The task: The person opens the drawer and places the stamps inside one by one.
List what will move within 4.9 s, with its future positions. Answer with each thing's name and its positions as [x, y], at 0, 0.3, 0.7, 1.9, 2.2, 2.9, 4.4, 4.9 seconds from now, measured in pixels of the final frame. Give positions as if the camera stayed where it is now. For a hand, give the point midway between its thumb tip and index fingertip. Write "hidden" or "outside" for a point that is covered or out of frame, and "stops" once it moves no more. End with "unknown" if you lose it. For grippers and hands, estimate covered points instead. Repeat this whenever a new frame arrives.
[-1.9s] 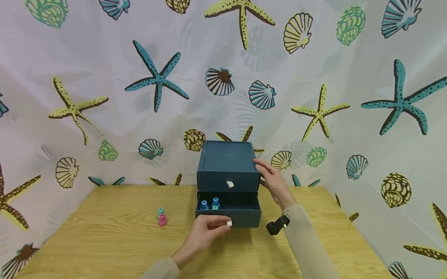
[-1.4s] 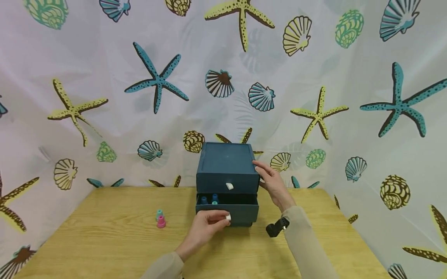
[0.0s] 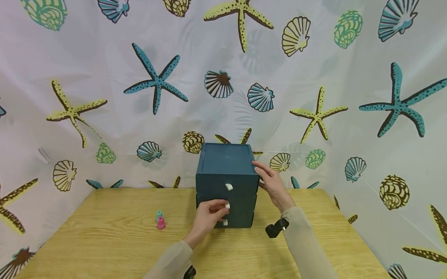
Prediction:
dark blue plastic drawer: [228, 220] [228, 220] [228, 220] [228, 220] [228, 220] [227, 222] [225, 228] [225, 230]
left hand: [217, 199] [217, 199] [215, 207] [216, 214] [215, 214] [215, 218] [213, 228] [213, 230]

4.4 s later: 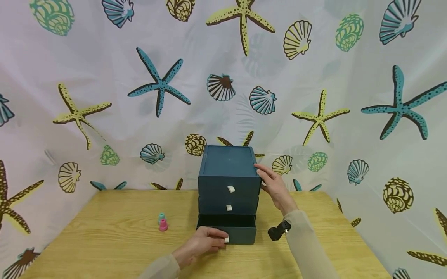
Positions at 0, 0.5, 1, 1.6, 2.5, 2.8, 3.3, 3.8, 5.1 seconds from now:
left hand: [215, 230] [215, 232] [213, 237] [214, 240] [214, 241] [211, 232] [202, 218] [188, 206] [157, 197]

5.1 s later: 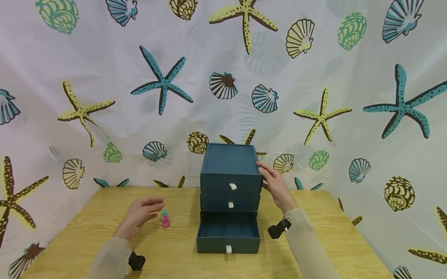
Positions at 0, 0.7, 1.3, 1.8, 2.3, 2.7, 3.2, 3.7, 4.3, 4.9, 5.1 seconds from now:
pink stamp: [166, 222] [166, 222] [166, 222] [166, 222] [166, 221] [167, 222] [166, 222] [165, 217] [173, 213] [184, 212] [187, 212]
left hand: [159, 195] [160, 203] [161, 207] [161, 209] [163, 209] [163, 210] [163, 210] [162, 205] [168, 202] [180, 203] [182, 203]

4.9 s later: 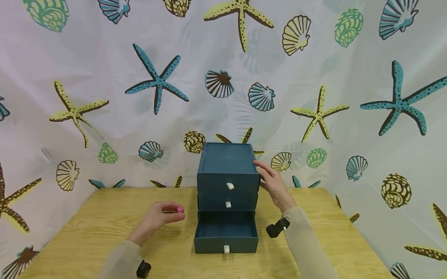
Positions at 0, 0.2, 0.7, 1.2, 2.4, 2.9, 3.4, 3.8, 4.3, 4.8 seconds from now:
pink stamp: [181, 212] [183, 213] [194, 213] [203, 215] [226, 219] [229, 220] [228, 222] [228, 223] [229, 224] [226, 235]
left hand: [177, 203] [179, 203] [189, 204] [197, 205] [216, 210] stops

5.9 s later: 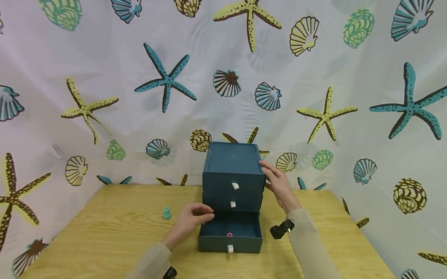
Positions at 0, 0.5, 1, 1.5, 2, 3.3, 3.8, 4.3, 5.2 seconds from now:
turquoise stamp: [166, 213] [166, 213] [166, 213] [166, 213] [166, 213] [169, 212] [169, 212] [169, 212] [176, 212]
left hand: [203, 205] [189, 203] [175, 196] [164, 193] [164, 199] [164, 202] [165, 202] [165, 200] [171, 201]

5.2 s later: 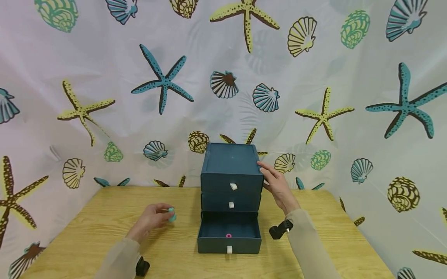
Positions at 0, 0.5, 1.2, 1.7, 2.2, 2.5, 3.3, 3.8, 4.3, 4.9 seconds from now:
turquoise stamp: [172, 215] [174, 211] [188, 209] [196, 210] [206, 215] [211, 216] [216, 219] [218, 220] [218, 225] [213, 231]
left hand: [168, 203] [171, 200] [182, 199] [189, 200] [197, 205] [202, 207] [207, 210] [209, 211] [209, 211] [205, 210]

